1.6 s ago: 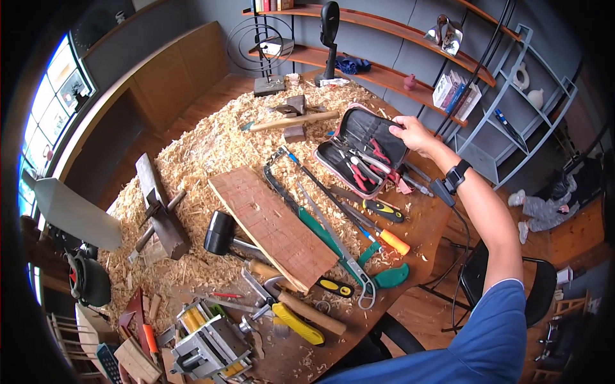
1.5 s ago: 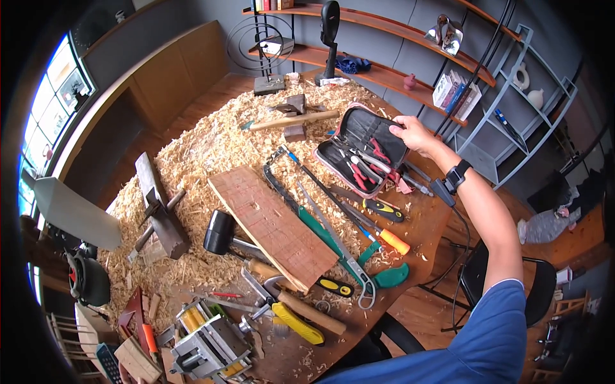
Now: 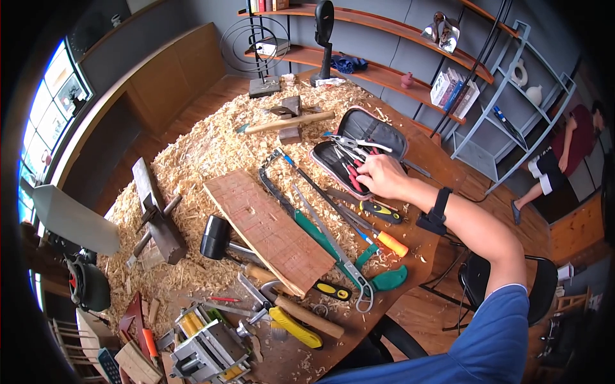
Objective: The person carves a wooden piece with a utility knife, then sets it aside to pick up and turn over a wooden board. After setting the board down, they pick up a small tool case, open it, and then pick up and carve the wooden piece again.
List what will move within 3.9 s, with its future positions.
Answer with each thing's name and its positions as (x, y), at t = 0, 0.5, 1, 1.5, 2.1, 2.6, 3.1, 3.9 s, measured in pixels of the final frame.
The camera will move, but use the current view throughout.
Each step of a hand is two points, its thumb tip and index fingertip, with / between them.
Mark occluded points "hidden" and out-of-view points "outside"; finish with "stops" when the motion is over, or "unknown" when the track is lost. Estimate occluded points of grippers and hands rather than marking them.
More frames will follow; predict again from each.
small square wooden block: (137, 364) (137, 368) (137, 370) (138, 378) outside outside outside outside
long reddish wooden plank: (270, 230) (270, 230) (270, 230) (270, 230) (264, 213) (259, 195) (258, 203) (258, 203)
silver metal-handled saw: (341, 254) (341, 254) (341, 254) (353, 242) (349, 241) stops
left hand: outside/(132, 375) outside/(138, 383) outside outside outside outside outside outside
right hand: (360, 179)/(360, 174) (357, 193)/(368, 181) (368, 181)/(378, 172) (357, 249)/(360, 239) (305, 263)/(303, 254) (306, 237)/(301, 229) (314, 304)/(313, 292) (290, 340)/(288, 331)

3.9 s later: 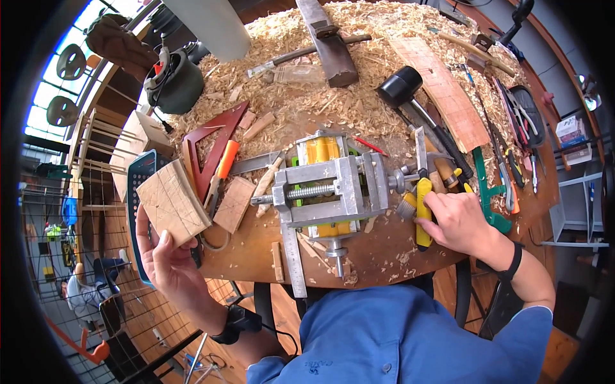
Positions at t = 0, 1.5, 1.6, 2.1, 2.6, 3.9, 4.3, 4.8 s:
small square wooden block: (174, 204) (210, 190) (210, 189) (191, 187) (192, 183) (215, 176) (218, 187) (248, 241)
left hand: (163, 236)/(143, 205) (199, 220)/(183, 200) (199, 220)/(181, 202) (193, 217)/(177, 199) (193, 217)/(181, 199) (207, 214)/(193, 185) (211, 228)/(197, 197) (238, 273)/(221, 239)

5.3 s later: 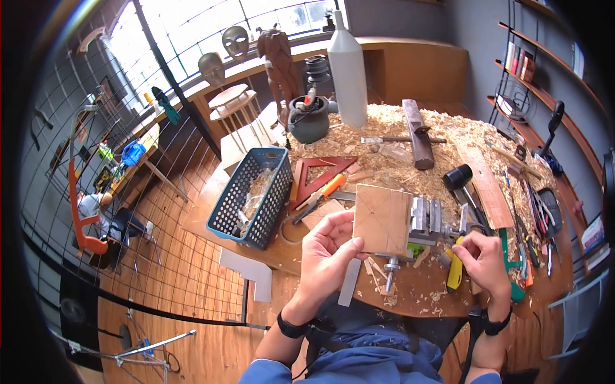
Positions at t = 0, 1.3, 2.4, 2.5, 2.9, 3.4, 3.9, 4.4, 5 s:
small square wooden block: (382, 220) (413, 236) (432, 240) (432, 240) (425, 240) (425, 239) (425, 234) (435, 255) (415, 269)
left hand: (359, 238)/(355, 212) (392, 253)/(390, 220) (410, 270)/(414, 224) (410, 270)/(415, 224) (402, 270)/(408, 222) (403, 269)/(408, 221) (406, 261)/(407, 222) (422, 292)/(433, 243) (405, 283)/(423, 226)
right hand: (455, 251)/(461, 251) (422, 272)/(444, 213) (442, 277)/(459, 222) (443, 278)/(460, 223) (435, 278)/(452, 224) (435, 277)/(450, 225) (431, 269)/(450, 217) (435, 260)/(449, 225) (427, 290)/(442, 239)

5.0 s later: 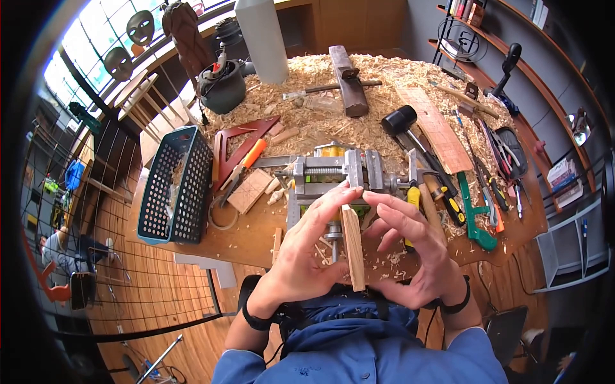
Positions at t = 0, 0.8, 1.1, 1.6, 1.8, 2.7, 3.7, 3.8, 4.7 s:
small square wooden block: (353, 247) (360, 237) (362, 241) (419, 129) (393, 117) (343, 136) hidden hidden hidden
left hand: (347, 261)/(353, 191) (354, 260)/(354, 188) (352, 259)/(356, 190) (259, 207)/(251, 187) (238, 190)/(239, 193) (273, 180)/(274, 179) (332, 149)/(335, 148) (345, 153)/(347, 150) (178, 278)/(182, 277)
right hand: (374, 270)/(379, 209) (370, 269)/(382, 202) (371, 262)/(366, 210) (438, 144)/(438, 138) (407, 112)/(412, 120) (395, 127)/(386, 115) (414, 112)/(401, 93) (421, 112)/(405, 85) (388, 108)/(389, 99)

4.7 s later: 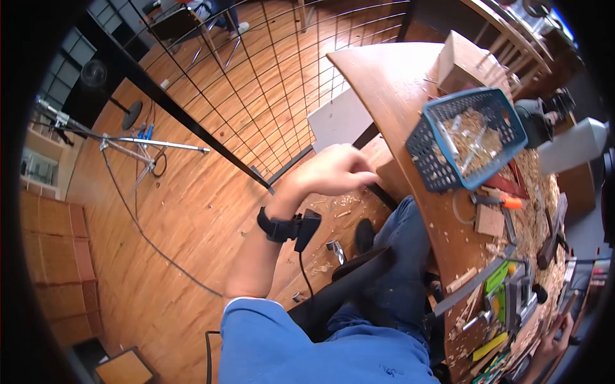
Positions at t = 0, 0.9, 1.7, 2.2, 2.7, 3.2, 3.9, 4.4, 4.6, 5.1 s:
large white notched board: (338, 120) (338, 120) (321, 160) (336, 140) (333, 142) (340, 139) (342, 156) hidden hidden hidden
small carved wooden stick: hidden hidden (560, 259) hidden hidden hidden (554, 265) (547, 279) (548, 284) (549, 293)
left hand: (372, 181)/(366, 180) (315, 123)/(308, 121) (341, 143)/(338, 144) (347, 156)/(346, 157) (347, 157)/(347, 158) (342, 180)/(334, 175) (324, 174)/(325, 174) (351, 139)/(349, 144) (352, 138)/(348, 142) (371, 137)/(366, 140)
right hand: (562, 317)/(565, 312) (569, 276)/(573, 268) (558, 281)/(561, 280) (557, 261)/(558, 260) (597, 228)/(597, 227) (591, 245)/(592, 244) (547, 282)/(549, 280) (544, 293)/(549, 287) (545, 297)/(549, 293) (546, 305)/(550, 302)

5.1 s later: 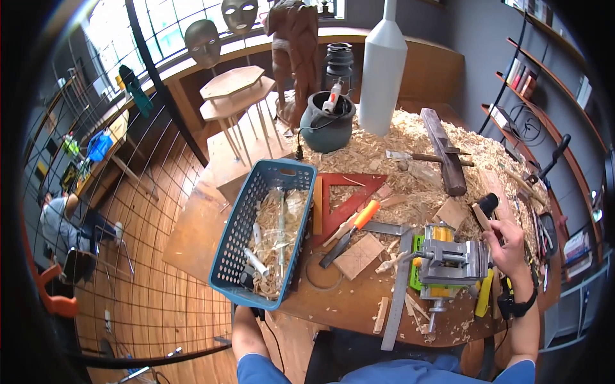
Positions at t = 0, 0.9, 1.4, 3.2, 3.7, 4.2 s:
large white notched board: hidden (225, 307) (212, 334) (522, 80) (597, 130) (571, 173)
small carved wooden stick: (481, 218) (489, 229) (500, 231) (509, 249) (514, 254) (518, 263)
left hand: (248, 262)/(249, 266) (188, 293)/(186, 298) (166, 331)/(162, 334) unknown
right hand: (489, 232)/(490, 225) (496, 241)/(497, 234) (503, 247)/(503, 238) (513, 263)/(515, 252) (516, 268)/(519, 257) (518, 271)/(520, 260)

